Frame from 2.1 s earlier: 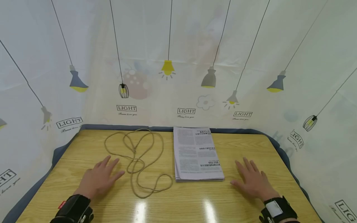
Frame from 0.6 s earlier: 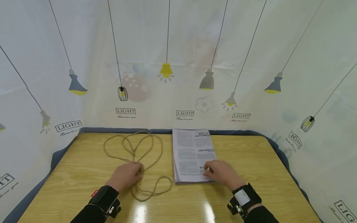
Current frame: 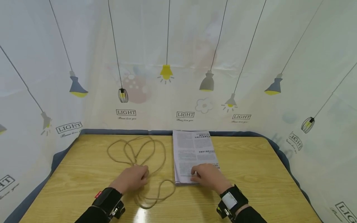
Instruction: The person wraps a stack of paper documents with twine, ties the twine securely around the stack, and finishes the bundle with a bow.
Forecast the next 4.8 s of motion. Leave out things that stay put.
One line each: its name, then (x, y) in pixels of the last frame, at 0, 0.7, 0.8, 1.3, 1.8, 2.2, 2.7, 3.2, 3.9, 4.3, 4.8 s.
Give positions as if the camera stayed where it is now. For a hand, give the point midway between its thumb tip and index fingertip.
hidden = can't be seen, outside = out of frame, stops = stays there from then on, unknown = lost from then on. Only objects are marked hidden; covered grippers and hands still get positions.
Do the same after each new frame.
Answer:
tan twine: (142, 165) (151, 164) (153, 165) (152, 166) (158, 172) (157, 172) (157, 172) (162, 190) (160, 193) (168, 185) (169, 196)
left hand: (147, 174) (166, 174) (169, 174) (170, 174) (153, 177) (144, 175) (150, 173) (140, 177) (110, 165) (106, 163) (123, 168)
right hand: (191, 174) (175, 175) (173, 176) (176, 179) (187, 183) (200, 177) (201, 178) (202, 181) (230, 175) (255, 173) unknown

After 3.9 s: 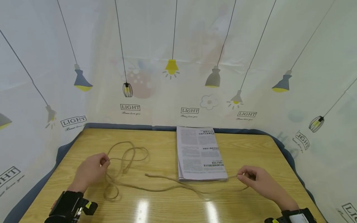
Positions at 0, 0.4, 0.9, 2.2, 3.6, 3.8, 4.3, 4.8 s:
tan twine: (165, 190) (172, 181) (172, 192) (174, 182) (169, 185) (168, 184) (173, 175) (173, 171)
left hand: (114, 160) (110, 158) (127, 163) (138, 180) (156, 170) (156, 162) (130, 137) (91, 137)
right hand: (235, 173) (260, 172) unknown

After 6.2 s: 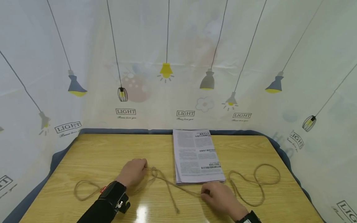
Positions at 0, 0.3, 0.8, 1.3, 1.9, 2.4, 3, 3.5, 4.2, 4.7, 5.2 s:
tan twine: (177, 186) (178, 186) (178, 186) (180, 187) (179, 188) (180, 193) (181, 199) (182, 194) (182, 190) (182, 191) (178, 191)
left hand: (148, 165) (122, 152) (104, 156) (156, 185) (142, 174) (137, 187) (132, 195) (121, 193) (124, 181) (141, 186) (125, 188)
right hand: (201, 192) (207, 191) (209, 191) (200, 193) (211, 188) (218, 191) (238, 191) (247, 186) (236, 183) (228, 186) (227, 184)

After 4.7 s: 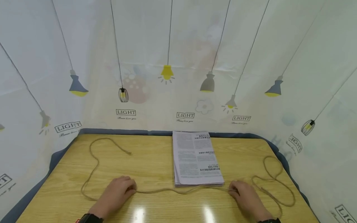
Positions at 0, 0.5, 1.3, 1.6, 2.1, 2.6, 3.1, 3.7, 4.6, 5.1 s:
left hand: (139, 187) (124, 188) (119, 190) (119, 191) (117, 190) (112, 189) (112, 189) (114, 189) (142, 169) (171, 161)
right hand: (226, 188) (226, 187) (233, 190) (240, 191) (241, 189) (244, 193) (244, 193) (241, 191) (225, 174) (214, 165)

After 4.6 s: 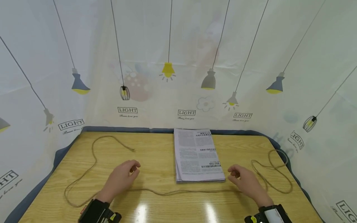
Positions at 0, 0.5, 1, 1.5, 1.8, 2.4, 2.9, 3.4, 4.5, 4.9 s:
left hand: (144, 166) (173, 158) (180, 160) (180, 163) (180, 164) (180, 164) (180, 165) (180, 165) (177, 158) (175, 156)
right hand: (226, 171) (215, 162) (214, 162) (215, 161) (218, 161) (214, 163) stops

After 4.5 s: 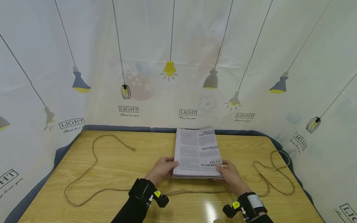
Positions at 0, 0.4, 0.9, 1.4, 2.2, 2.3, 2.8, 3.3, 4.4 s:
stack of printed papers: (197, 153) (197, 154) (196, 156) (189, 163) (179, 182) (179, 184) (177, 189) (177, 189) (177, 186)
left hand: (178, 158) (176, 156) (176, 158) (169, 163) (155, 194) (154, 197) (155, 199) (152, 194) (155, 182)
right hand: (217, 161) (216, 161) (215, 163) (207, 165) (198, 185) (197, 187) (197, 193) (200, 193) (199, 184)

